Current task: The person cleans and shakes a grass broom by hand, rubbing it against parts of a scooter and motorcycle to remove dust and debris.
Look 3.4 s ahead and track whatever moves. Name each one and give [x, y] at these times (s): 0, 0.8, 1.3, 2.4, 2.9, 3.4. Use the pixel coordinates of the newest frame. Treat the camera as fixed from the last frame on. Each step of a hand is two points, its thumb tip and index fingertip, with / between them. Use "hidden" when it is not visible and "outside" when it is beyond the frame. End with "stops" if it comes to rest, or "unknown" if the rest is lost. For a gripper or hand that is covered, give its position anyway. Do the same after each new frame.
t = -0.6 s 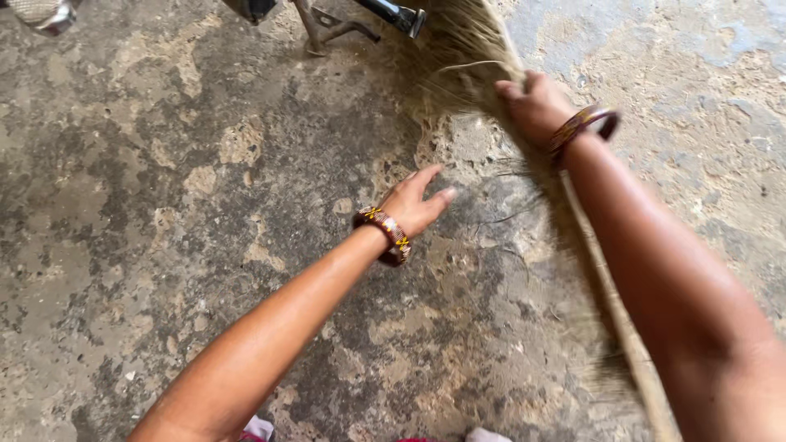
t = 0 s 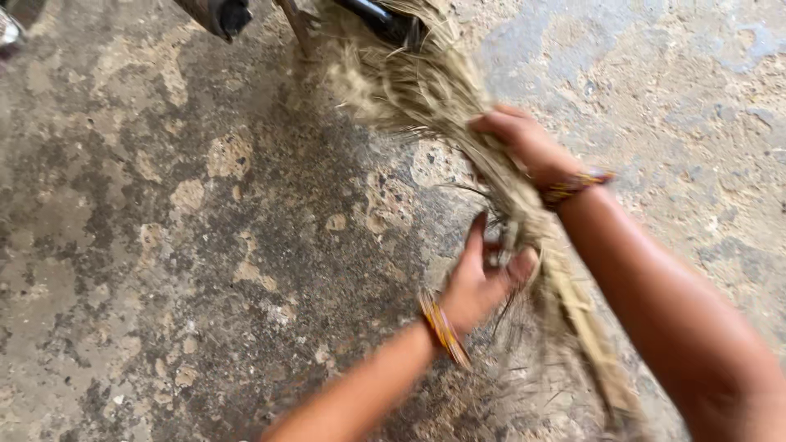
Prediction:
grass broom: [497, 166] [474, 119] [527, 120] [542, 185] [601, 260] [686, 232]
left hand: [520, 256]/[476, 211] [512, 143]/[494, 129] [542, 159]/[522, 127] [594, 269]/[566, 229] [533, 272]/[533, 244] [555, 239]/[552, 204]
right hand: [480, 120]/[474, 122] [453, 111]/[464, 97] [507, 97]/[524, 91] [536, 162]/[547, 145] [639, 269]/[646, 245] [714, 257]/[703, 252]

